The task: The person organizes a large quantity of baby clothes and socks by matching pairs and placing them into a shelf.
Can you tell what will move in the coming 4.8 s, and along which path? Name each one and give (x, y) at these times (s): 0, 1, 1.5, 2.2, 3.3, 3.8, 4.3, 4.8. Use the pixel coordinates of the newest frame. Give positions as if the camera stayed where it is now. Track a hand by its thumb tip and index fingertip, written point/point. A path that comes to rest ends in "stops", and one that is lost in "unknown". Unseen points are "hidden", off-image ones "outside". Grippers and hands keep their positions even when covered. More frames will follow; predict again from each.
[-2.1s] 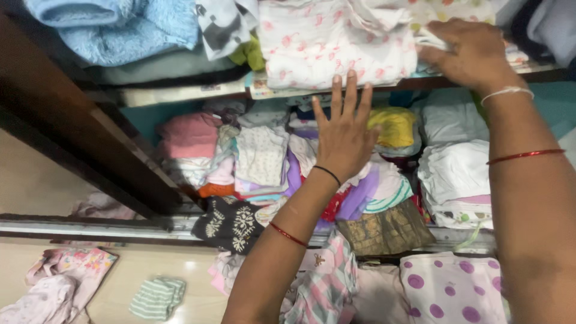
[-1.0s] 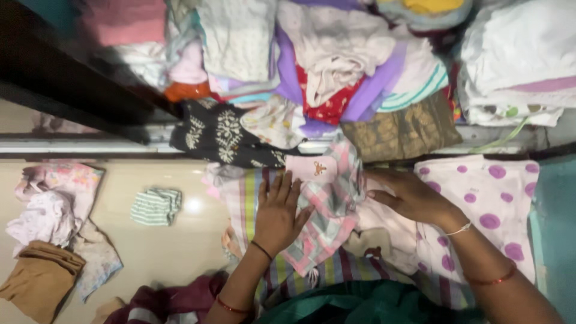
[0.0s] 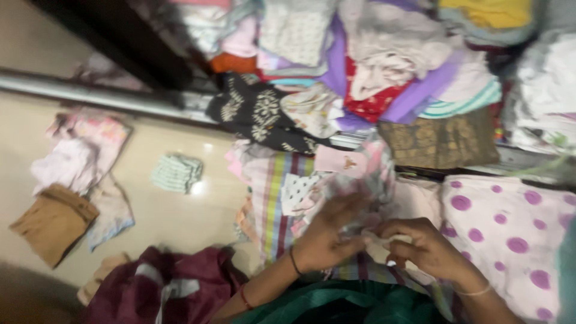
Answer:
pink and grey plaid baby pants: (347, 192) (335, 231) stops
beige sock with brown patch: (383, 248) (291, 182) (205, 219) (223, 210) stops
white sock with black dots: (295, 193) (295, 193) (295, 193) (315, 199) (195, 199) stops
white cloth nappy with ties: (252, 157) (252, 157) (252, 157) (252, 157) (246, 168) (222, 180) (320, 233) (326, 243)
small grey patterned sock: hidden (251, 202) (239, 239) stops
left hand: (362, 237)/(365, 199) (228, 207)/(230, 198) (192, 220)/(173, 216) (312, 211)/(305, 196) (250, 183)/(227, 175) (193, 187)/(199, 183) (298, 257)/(295, 230) (314, 243)/(307, 209)
right hand: (388, 243)/(380, 239) (281, 177)/(275, 166) (250, 189)/(244, 178) (336, 224)/(339, 217) (306, 220)/(302, 207) (312, 220)/(309, 209) (333, 181)/(318, 181) (341, 206)/(335, 194)

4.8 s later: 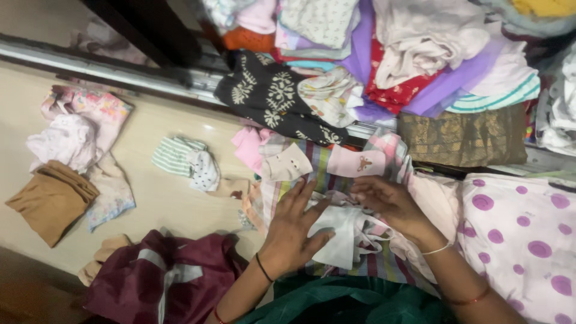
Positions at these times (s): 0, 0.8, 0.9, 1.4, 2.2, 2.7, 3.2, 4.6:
white cloth nappy with ties: (340, 234) (337, 211) (348, 201) (373, 182) (373, 170) (374, 166) (382, 194) (336, 126)
left hand: (331, 235)/(326, 199) (328, 214)/(327, 187) (327, 210)/(327, 202) (333, 163)/(347, 161) (354, 179)/(366, 166) (353, 187)/(364, 174) (339, 185)/(358, 177) (302, 127)/(285, 102)
right hand: (359, 197)/(353, 183) (350, 207)/(344, 186) (364, 200)/(361, 176) (393, 179)/(385, 161) (413, 174)/(397, 152) (404, 186)/(397, 162) (407, 195)/(406, 191) (344, 132)/(344, 113)

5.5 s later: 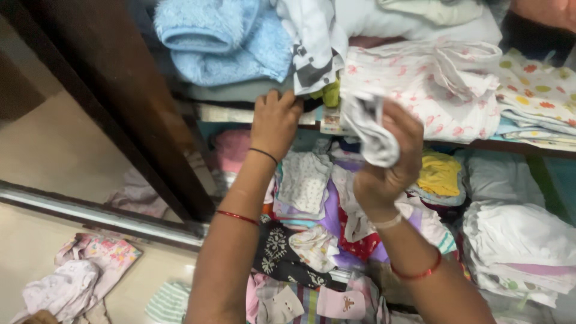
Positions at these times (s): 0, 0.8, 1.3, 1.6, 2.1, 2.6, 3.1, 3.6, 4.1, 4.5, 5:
white cloth nappy with ties: (371, 128) (332, 90) (314, 103) stops
pink sock with fox print: (341, 303) (341, 303) (341, 303) (341, 303) (341, 296) (347, 307) outside (308, 313) (310, 306) (292, 318) outside
cream sock with animal face: (282, 304) (282, 304) (282, 304) (282, 304) (290, 291) (285, 307) (292, 305) (299, 300) hidden hidden hidden
left hand: (297, 109)/(300, 97) (298, 92)/(297, 81) (304, 216)/(294, 185) (282, 308)/(276, 288) (293, 314)/(284, 290) (276, 306)/(281, 291) (293, 318)/(300, 301) (293, 314)/(293, 300) outside/(309, 308) (282, 310)/(288, 304) (278, 306)/(285, 302)
right hand: (369, 136)/(377, 125) (289, 128)/(296, 91) (306, 256)/(304, 220) (335, 308)/(329, 285) outside/(331, 319) (350, 302)/(351, 292) (322, 321)/(314, 312) (320, 318)/(314, 302) (318, 320)/(315, 308) outside outside/(346, 312)

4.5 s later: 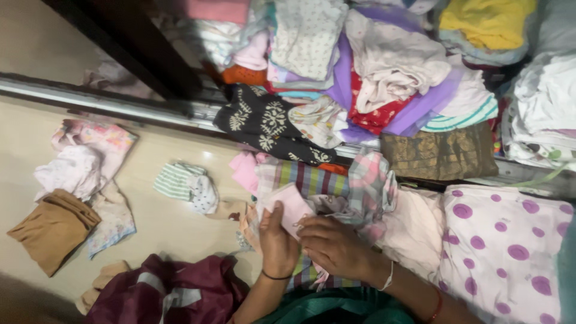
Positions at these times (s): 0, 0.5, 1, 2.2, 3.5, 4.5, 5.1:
pink and grey plaid baby pants: (364, 198) (364, 198) (356, 227) (432, 294) (499, 221) (469, 208) (367, 226)
pink sock with fox print: (290, 209) (285, 216) (288, 215) (277, 207) stops
left hand: (278, 204)/(284, 197) (273, 199)/(281, 195) (277, 198)/(283, 195) (364, 239)/(365, 203) (368, 233)/(378, 227) (347, 221)/(342, 198) (344, 207)/(344, 200)
right hand: (305, 251)/(303, 241) (351, 224)/(348, 200) (345, 219)/(344, 202) (378, 219)/(378, 181) (561, 161)/(549, 130) (539, 169)/(550, 146) (371, 246)/(370, 222)

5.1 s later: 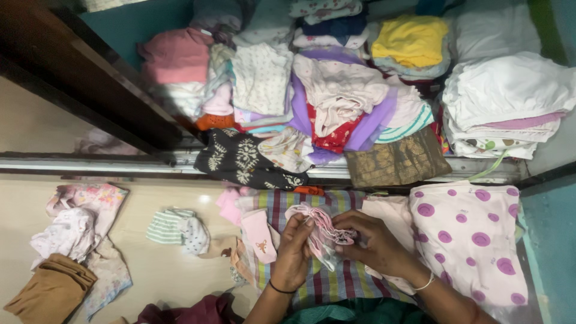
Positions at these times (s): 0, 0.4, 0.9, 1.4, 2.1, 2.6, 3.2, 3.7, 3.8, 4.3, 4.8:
pink and grey plaid baby pants: (320, 229) (323, 227) (320, 230) (333, 238) (359, 240) (368, 249) (357, 234) stops
left hand: (310, 221)/(311, 215) (313, 228)/(309, 211) (305, 237)/(303, 217) (313, 247)/(317, 213) (344, 242)/(337, 212) (359, 243)/(353, 214) (332, 192)/(316, 162) (305, 170)/(289, 151) (306, 179)/(291, 154) (301, 183)/(288, 165) (213, 230)/(196, 222)
right hand: (338, 252)/(334, 229) (336, 266)/(328, 244) (346, 234)/(343, 213) (357, 226)/(349, 205) (364, 225)/(365, 196) (356, 229)/(351, 205) (335, 137)/(343, 109) (330, 175)/(330, 165) (331, 177)/(330, 166) (320, 187)/(324, 182) (226, 246)/(218, 234)

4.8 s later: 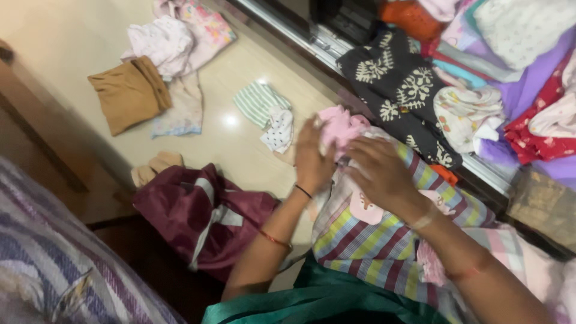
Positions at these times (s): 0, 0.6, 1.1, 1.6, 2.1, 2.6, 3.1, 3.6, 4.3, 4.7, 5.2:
white sock with black dots: (278, 132) (284, 138) (367, 198) (392, 214) (417, 232) (440, 217) (423, 217) (429, 210) (426, 181) (390, 197) (396, 199)
white sock with grid pattern: hidden hidden (384, 165) (469, 226) (424, 217) (406, 213) (403, 215) (412, 216) (410, 214) (401, 232) (406, 233)
left hand: (334, 140)/(325, 121) (289, 146)/(282, 135) (360, 193)/(371, 177) (434, 237)/(440, 216) (414, 193)/(443, 197) (400, 185)/(447, 193) (401, 191)/(439, 194) (403, 184)/(448, 189) (394, 179)/(446, 187) (391, 182)/(441, 189) (396, 179)/(449, 190)
right hand: (348, 170)/(349, 153) (315, 179)/(315, 161) (393, 178)/(381, 182) (484, 226)/(478, 211) (429, 241)/(430, 217) (459, 233)/(457, 217) (451, 231)/(447, 217) (470, 223)/(470, 211) (461, 223)/(462, 209) (418, 236)/(414, 218) (427, 245)/(432, 225)

